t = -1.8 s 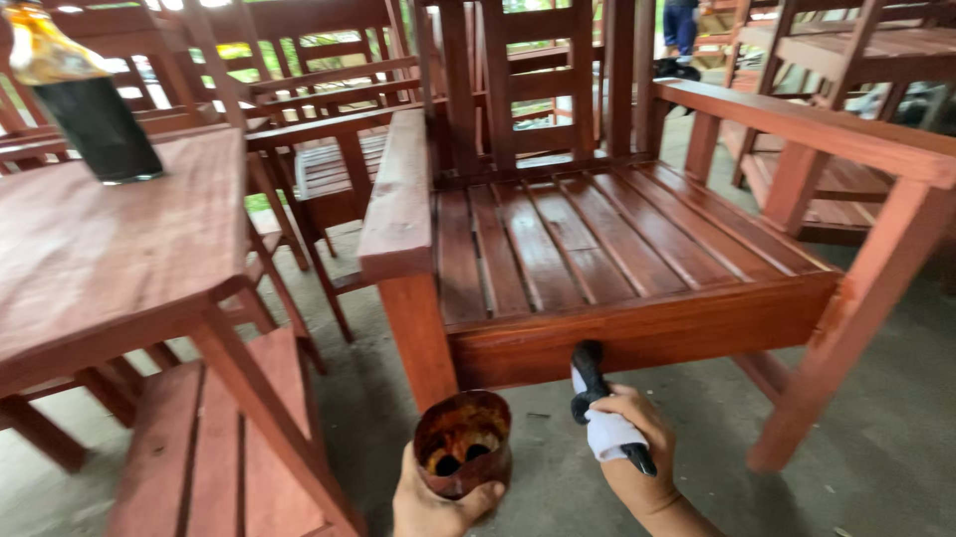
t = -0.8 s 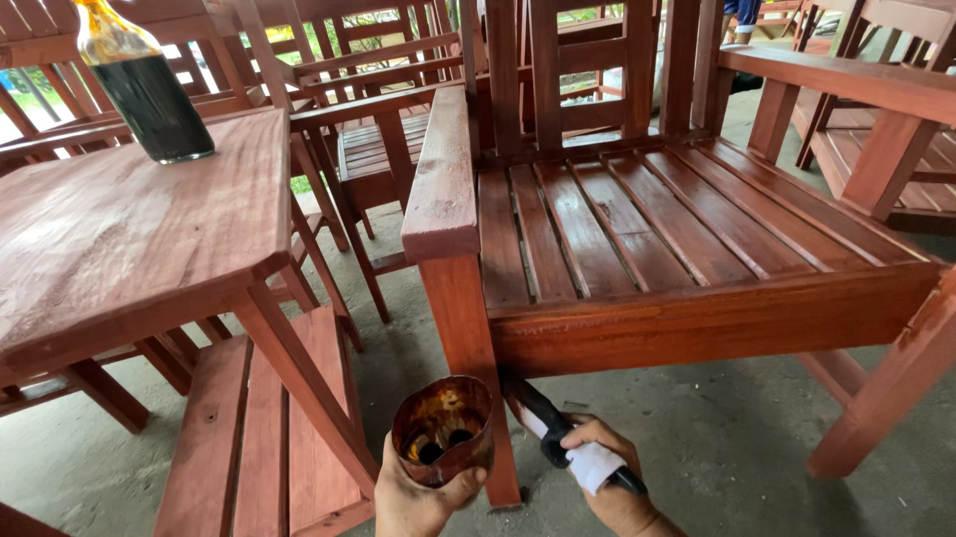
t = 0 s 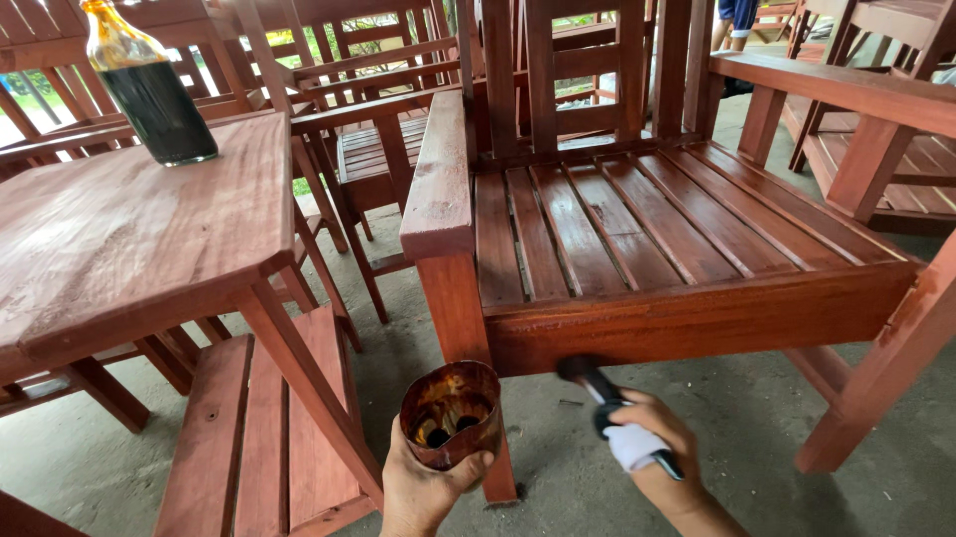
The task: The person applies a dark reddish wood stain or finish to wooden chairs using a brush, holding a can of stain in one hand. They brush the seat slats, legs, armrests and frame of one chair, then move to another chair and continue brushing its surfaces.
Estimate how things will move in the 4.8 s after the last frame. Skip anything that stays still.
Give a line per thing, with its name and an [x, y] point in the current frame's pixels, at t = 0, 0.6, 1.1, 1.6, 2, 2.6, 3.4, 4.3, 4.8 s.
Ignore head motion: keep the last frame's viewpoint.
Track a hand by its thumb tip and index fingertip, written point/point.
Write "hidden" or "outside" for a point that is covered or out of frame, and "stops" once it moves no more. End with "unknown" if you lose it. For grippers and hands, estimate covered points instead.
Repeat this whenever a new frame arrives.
stain-coated cup: [451, 416] [466, 411] [461, 414] [465, 414] [511, 414] [548, 425] [536, 422] [453, 460] [412, 458]
black brush wrapped in white cloth: [618, 418] [612, 375] [712, 371] [566, 385] [664, 355] [586, 441] [644, 375] [558, 410] [550, 427]
left hand: [489, 449]/[434, 404] [505, 441]/[450, 395] [499, 445]/[447, 397] [502, 443]/[450, 396] [541, 452]/[484, 389] [583, 468]/[528, 394] [565, 449]/[513, 403] [485, 465]/[425, 435] [453, 477]/[393, 450]
right hand: [606, 429]/[610, 417] [609, 383]/[612, 374] [703, 377]/[711, 368] [560, 388]/[566, 384] [659, 360]/[659, 350] [576, 460]/[579, 444] [649, 388]/[644, 380] [557, 413]/[562, 410] [547, 442]/[556, 433]

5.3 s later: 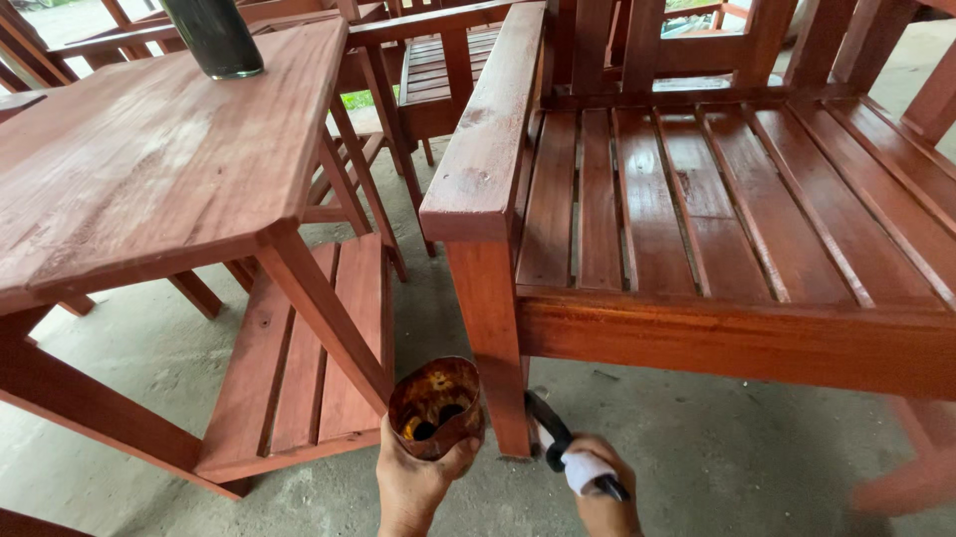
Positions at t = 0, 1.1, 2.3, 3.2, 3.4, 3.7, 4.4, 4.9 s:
stain-coated cup: [436, 409] [440, 383] [467, 380] [463, 350] [496, 335] [563, 323] [503, 316] [512, 314]
black brush wrapped in white cloth: [571, 450] [619, 281] [607, 257] [584, 389] [748, 387] outside [616, 385] [579, 419]
left hand: [472, 432]/[412, 398] [480, 400]/[421, 357] [503, 400]/[447, 354] [514, 381]/[444, 336] [543, 370]/[472, 319] [610, 367]/[537, 304] [546, 361]/[479, 296] [558, 361]/[494, 304]
right hand: [569, 459]/[571, 453] [621, 281]/[636, 269] [580, 273]/[603, 267] [603, 392]/[606, 387] [747, 397]/[751, 382] outside [610, 388]/[614, 384] [578, 422]/[580, 414]

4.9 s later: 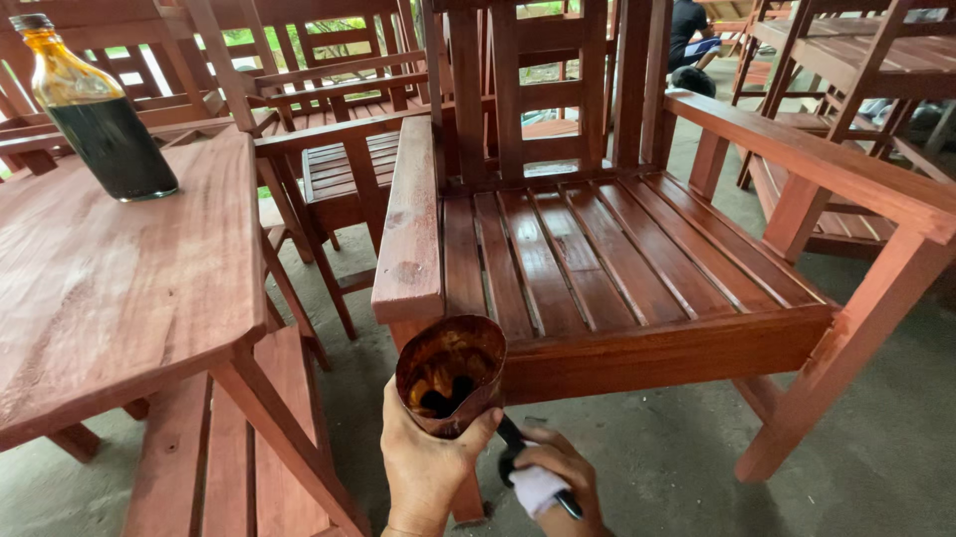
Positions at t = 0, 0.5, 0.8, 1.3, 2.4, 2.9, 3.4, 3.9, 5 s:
stain-coated cup: [450, 376] [484, 376] [474, 371] [463, 370] [537, 364] [520, 347] [483, 335] [551, 336] [656, 341]
black brush wrapped in white cloth: [523, 462] [746, 411] [770, 407] [500, 479] [772, 414] [665, 421] [524, 443] [752, 370] [783, 419]
left hand: [497, 409]/[432, 370] [530, 409]/[457, 368] [521, 404]/[449, 362] [505, 406]/[434, 361] [582, 399]/[502, 346] [565, 385]/[490, 338] [530, 373]/[454, 328] [596, 374]/[519, 321] [704, 380]/[605, 313]
right hand: [523, 465]/[522, 457] [749, 422]/[746, 410] [769, 408]/[777, 404] [490, 479]/[493, 463] [772, 418]/[777, 410] [671, 426]/[672, 418] [514, 439]/[517, 436] [736, 376]/[755, 365] [773, 426]/[784, 418]

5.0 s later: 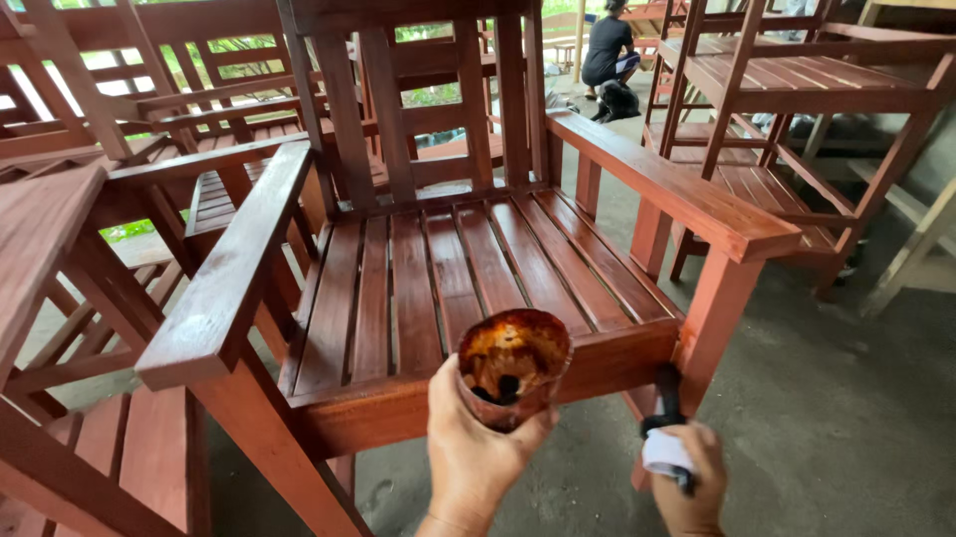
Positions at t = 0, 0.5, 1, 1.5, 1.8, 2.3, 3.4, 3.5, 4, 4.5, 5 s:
stain-coated cup: [512, 368] [560, 359] [579, 352] [595, 332] [601, 336] [585, 331] [590, 449] [592, 450] [614, 454] [620, 474] [621, 484]
black brush wrapped in white cloth: [666, 428] [675, 424] [710, 367] [694, 364] [696, 341] [711, 340] [685, 434] [707, 404] [684, 321] [715, 421] [632, 494]
left hand: [555, 407]/[467, 342] [594, 403]/[524, 335] [609, 398]/[547, 323] [620, 376]/[565, 306] [627, 380]/[569, 311] [613, 371]/[562, 307] [603, 493]/[553, 395] [606, 497]/[564, 401] [623, 506]/[585, 422] [621, 525]/[597, 435] outside/[603, 447]
right hand: [659, 435]/[666, 427] [656, 449]/[671, 430] [698, 372]/[707, 364] [700, 384]/[692, 374] [693, 361]/[686, 354] [706, 366]/[702, 354] [665, 439]/[674, 428] [698, 412]/[704, 399] [674, 320]/[676, 315] [704, 422]/[700, 405] [637, 496]/[627, 486]

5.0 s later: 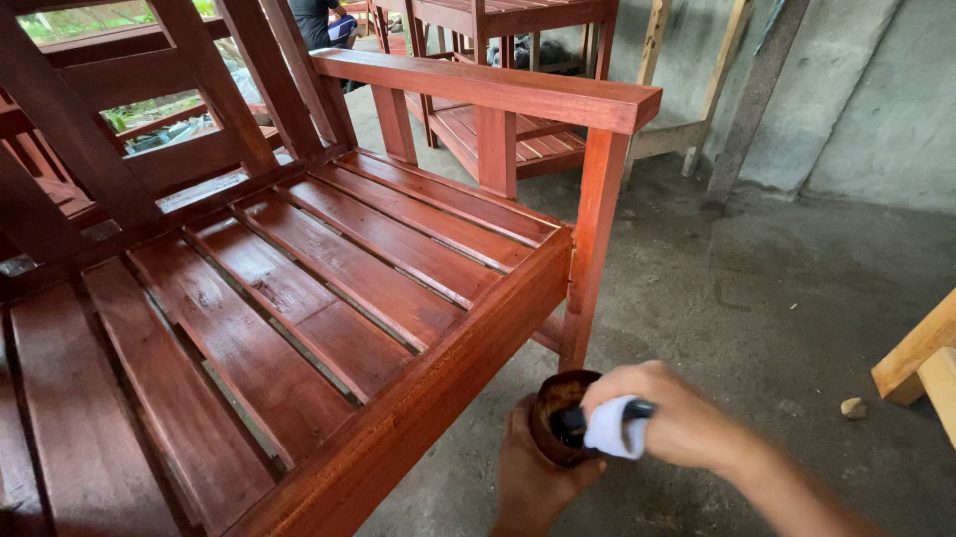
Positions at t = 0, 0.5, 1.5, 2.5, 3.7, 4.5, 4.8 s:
stain-coated cup: [568, 418] [565, 402] [539, 403] [522, 409] [507, 401] stops
black brush wrapped in white cloth: [600, 421] [668, 339] [609, 303] [609, 364] [573, 434] [599, 386] [598, 395]
left hand: [601, 461]/[534, 394] [597, 440]/[544, 385] [566, 440]/[497, 384] [551, 440]/[479, 386] [529, 432]/[487, 394] [523, 427]/[480, 384] [523, 431]/[477, 388]
right hand: [605, 420]/[592, 416] [651, 353]/[666, 331] [606, 322]/[610, 311] [602, 380]/[606, 365] [571, 442]/[567, 432] [600, 410]/[596, 386] [599, 420]/[595, 400]

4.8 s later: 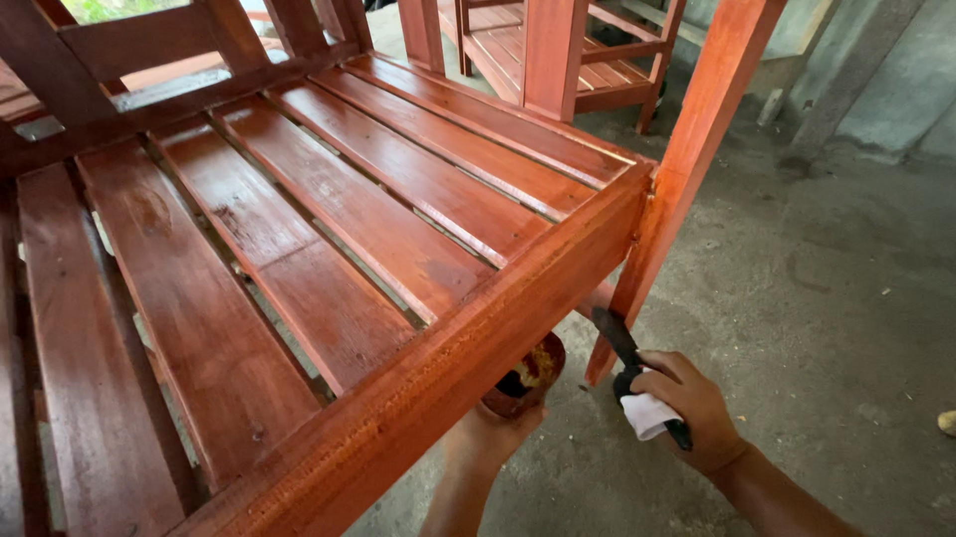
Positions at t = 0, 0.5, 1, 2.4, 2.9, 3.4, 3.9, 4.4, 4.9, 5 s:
stain-coated cup: [524, 373] [523, 377] [525, 376] [491, 402] [493, 392] [501, 392] [520, 385] [518, 386] [526, 386] [531, 387]
black brush wrapped in white cloth: [638, 379] [602, 404] [586, 389] [565, 364] [603, 377] [617, 387] [622, 377] [612, 414] [603, 397] [613, 387]
left hand: [544, 410]/[495, 355] [540, 414]/[502, 373] [546, 412]/[500, 358] [513, 416]/[489, 382] [517, 422]/[474, 385] [529, 423]/[470, 369] [549, 417]/[492, 364] [541, 420]/[473, 372] [551, 422]/[488, 380] [559, 424]/[498, 374]
right hand: [636, 408]/[634, 385] [607, 423]/[602, 411] [587, 402]/[579, 382] [553, 344]/[543, 336] [605, 399]/[605, 396] [620, 418]/[620, 412] [633, 398]/[629, 394] [618, 436]/[616, 433] [603, 410]/[598, 392] [615, 404]/[609, 379]

